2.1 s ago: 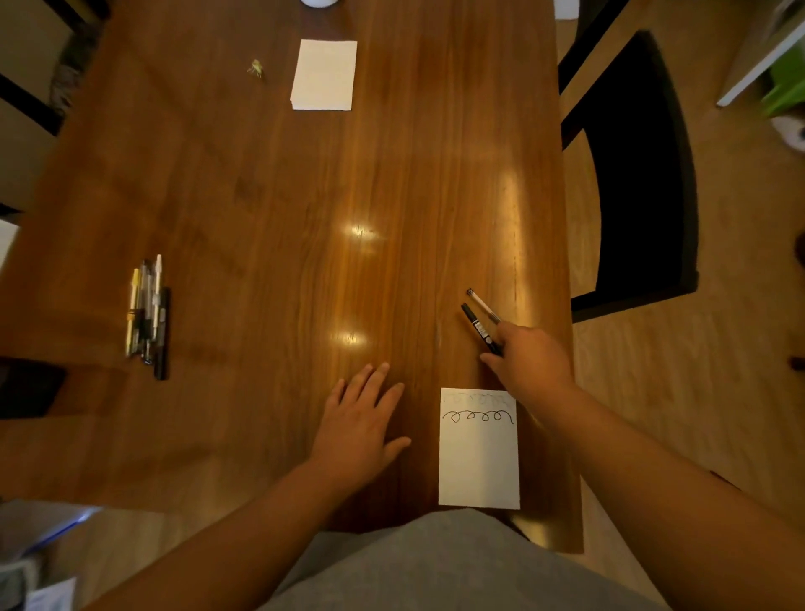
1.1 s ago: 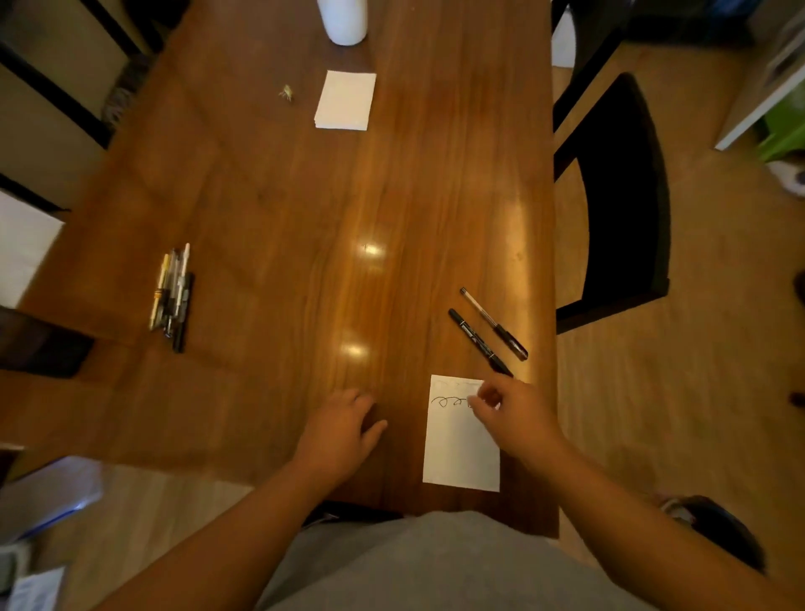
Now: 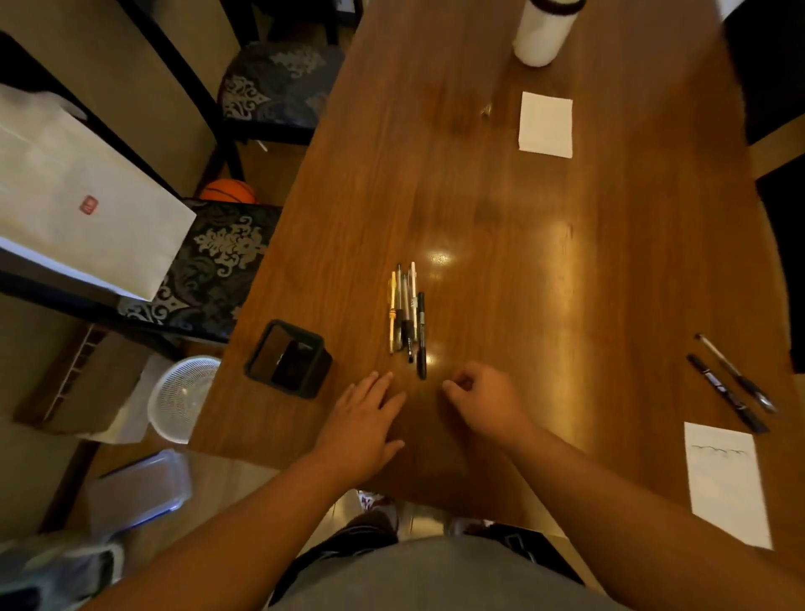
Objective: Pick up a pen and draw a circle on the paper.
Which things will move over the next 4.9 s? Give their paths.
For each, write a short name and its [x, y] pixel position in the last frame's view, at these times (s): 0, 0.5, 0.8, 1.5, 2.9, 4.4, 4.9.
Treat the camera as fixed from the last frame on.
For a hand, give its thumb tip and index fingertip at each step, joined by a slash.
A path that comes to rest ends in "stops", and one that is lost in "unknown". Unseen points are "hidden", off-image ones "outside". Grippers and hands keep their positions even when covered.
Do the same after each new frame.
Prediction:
slim black felt pen: [421, 335] [421, 334] [425, 333] [497, 433] outside [757, 481] [758, 473]
left hand: [404, 436]/[407, 383] [392, 427]/[400, 384] [393, 428]/[398, 388] [454, 448]/[453, 421] [804, 533]/[793, 536] [741, 550]/[718, 526] [743, 550]/[716, 524]
right hand: [444, 382]/[449, 387] [419, 336]/[427, 339] [416, 333]/[424, 334] [477, 431]/[477, 435] outside [742, 478]/[757, 477] [747, 471]/[759, 470]

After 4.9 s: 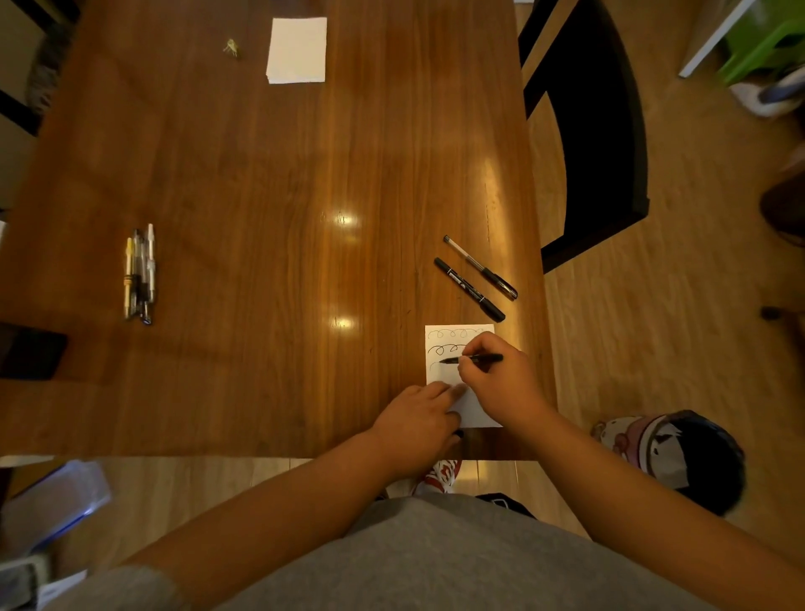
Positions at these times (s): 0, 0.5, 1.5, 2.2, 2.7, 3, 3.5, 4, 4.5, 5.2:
slim black felt pen: [472, 359] [473, 364] [485, 361] [499, 366] [512, 364] [513, 372] [523, 368] [527, 364] [561, 364] [570, 380]
left hand: [462, 433]/[456, 415] [464, 430]/[458, 412] [470, 425]/[462, 410] [475, 424]/[469, 408] [481, 426]/[475, 405] [486, 427]/[478, 409] [485, 430]/[477, 412] [486, 428]/[478, 411] [492, 409]/[480, 396] [534, 408]/[519, 393]
right hand: [460, 359]/[464, 356] [461, 362]/[464, 360] [475, 358]/[478, 356] [490, 363]/[491, 360] [501, 360]/[504, 358] [503, 368]/[505, 367] [513, 362]/[514, 361] [518, 358]/[518, 358] [550, 361]/[551, 358] [582, 377]/[573, 386]

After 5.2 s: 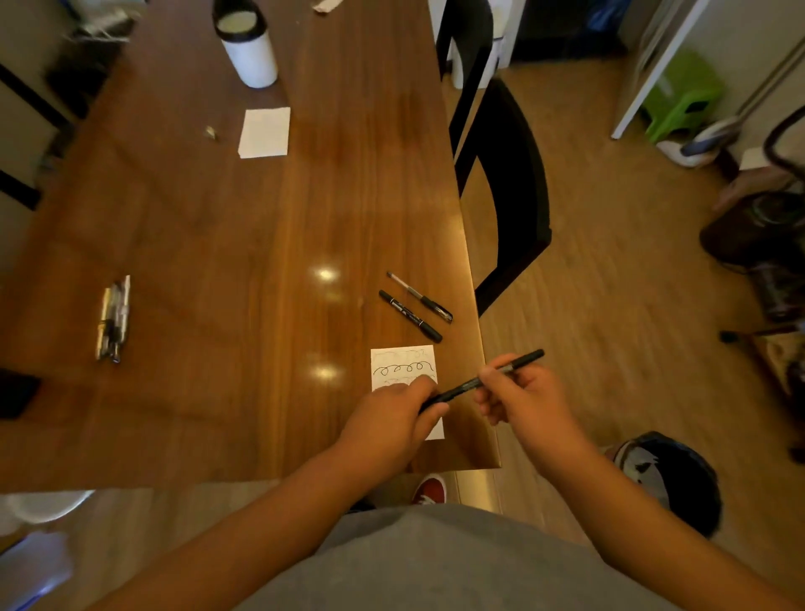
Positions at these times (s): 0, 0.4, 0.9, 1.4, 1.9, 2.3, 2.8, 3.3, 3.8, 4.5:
slim black felt pen: [484, 379] [455, 362] [398, 326] stops
white click pen: [125, 310] [125, 310] [125, 310] [125, 310] [125, 310] [125, 310] [125, 310] [125, 310] [129, 307] [168, 333]
left hand: [447, 402]/[438, 393] [424, 388]/[431, 404] [365, 369]/[351, 337] [350, 375]/[337, 339] [346, 374]/[336, 338] [283, 428]/[283, 423] [119, 461]/[126, 459] [96, 418]/[100, 373] stops
right hand: [481, 368]/[474, 377] [444, 356]/[432, 367] [381, 328]/[391, 324] [387, 325]/[396, 322] [389, 325]/[399, 321] [357, 419]/[362, 423] [228, 430]/[242, 436] [129, 346]/[130, 350] [113, 277]/[123, 286] [141, 311]/[153, 310]

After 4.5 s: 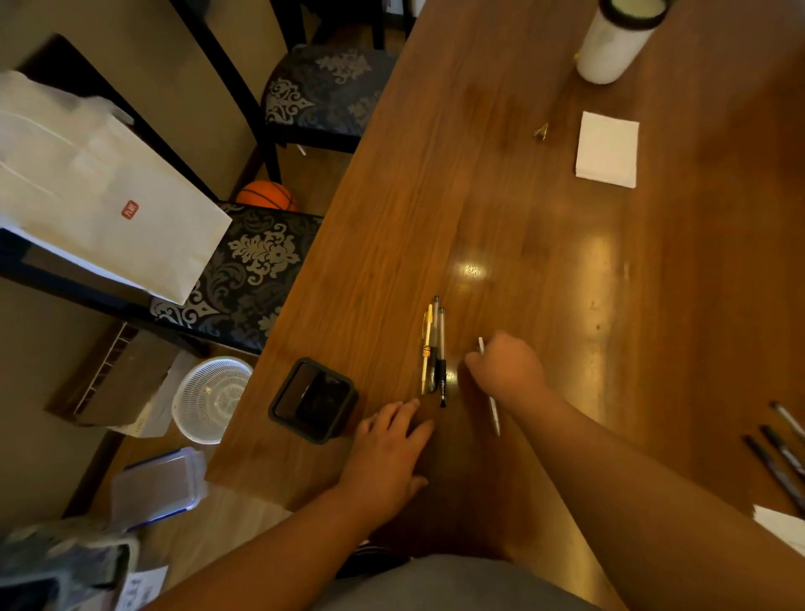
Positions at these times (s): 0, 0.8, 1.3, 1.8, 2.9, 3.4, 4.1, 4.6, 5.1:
white click pen: [489, 385] outside outside outside outside outside outside outside outside
left hand: [425, 470]/[433, 412] [550, 579]/[536, 547] outside outside outside outside outside outside outside
right hand: [474, 353]/[485, 356] [734, 542]/[719, 586] outside outside outside outside outside outside outside

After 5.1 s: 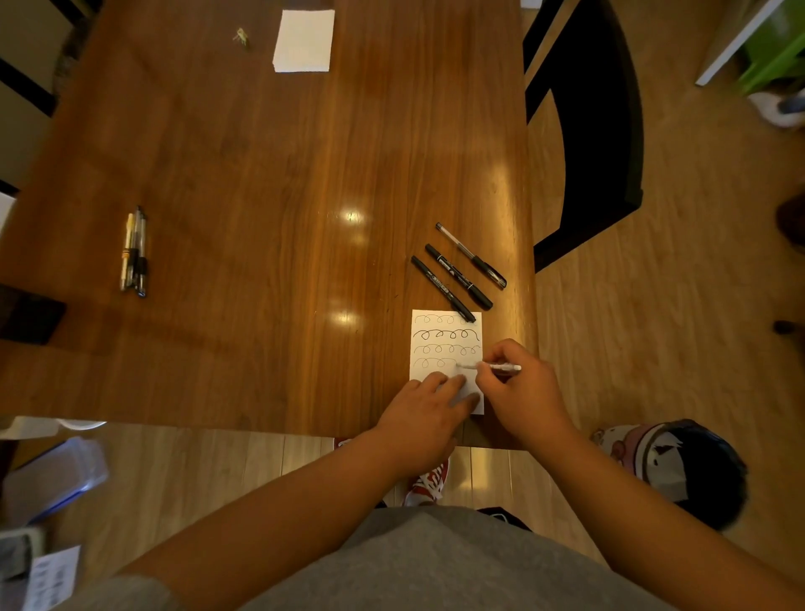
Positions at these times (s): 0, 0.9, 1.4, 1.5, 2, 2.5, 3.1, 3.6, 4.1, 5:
white click pen: [489, 367] [503, 369] [506, 363] [510, 364] [517, 374] [562, 369] [515, 301] [487, 213] [481, 239] [483, 240]
left hand: [460, 431]/[476, 386] [472, 435]/[484, 392] [474, 438]/[486, 391] [475, 438]/[484, 389] [474, 439]/[483, 388] [474, 426]/[477, 386] [425, 337]/[420, 305] [415, 304]/[410, 259] [414, 301]/[409, 261] [362, 350]/[360, 341]
right hand: [478, 365]/[482, 367] [492, 366]/[494, 367] [494, 359]/[497, 360] [498, 361]/[501, 364] [505, 369]/[509, 374] [556, 348]/[543, 363] [522, 242]/[508, 278] [479, 204]/[478, 206] [472, 232]/[470, 230] [432, 324]/[436, 318]

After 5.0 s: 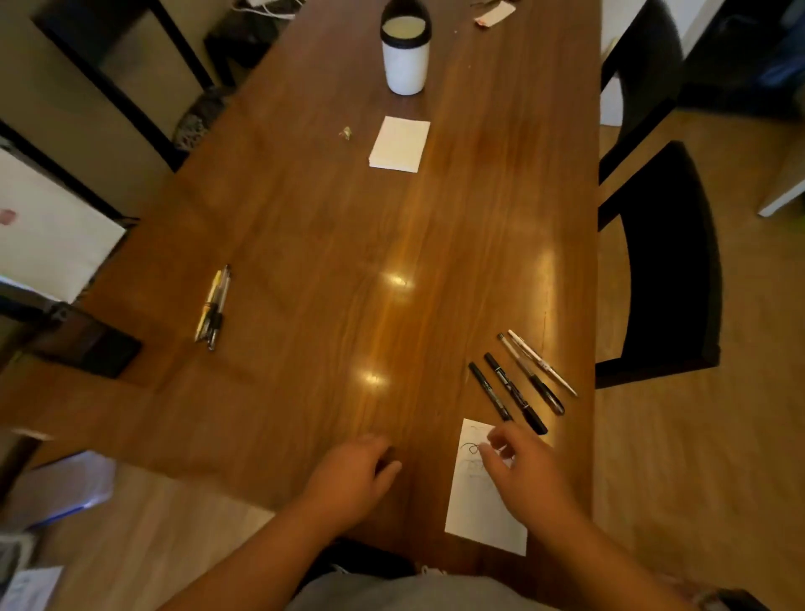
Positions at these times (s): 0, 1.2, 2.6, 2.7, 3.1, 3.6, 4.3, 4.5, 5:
clear pen with black grip: [219, 312] [219, 312] [226, 405] [235, 424] [305, 488] [461, 522] [528, 554] [532, 545] [576, 511]
left hand: [401, 459]/[398, 444] [152, 421]/[171, 375] [147, 416]/[164, 395] [156, 419]/[170, 404] [247, 488]/[271, 460] [418, 545]/[416, 532] [485, 586]/[478, 605] [487, 567]/[472, 575] [427, 540]/[419, 533]
right hand: [477, 445]/[482, 440] [214, 369]/[213, 373] [210, 404]/[204, 409] [221, 420]/[210, 426] [291, 476]/[275, 483] [440, 512]/[433, 520] [503, 541]/[510, 566] [509, 532]/[513, 554] [553, 506]/[548, 517]

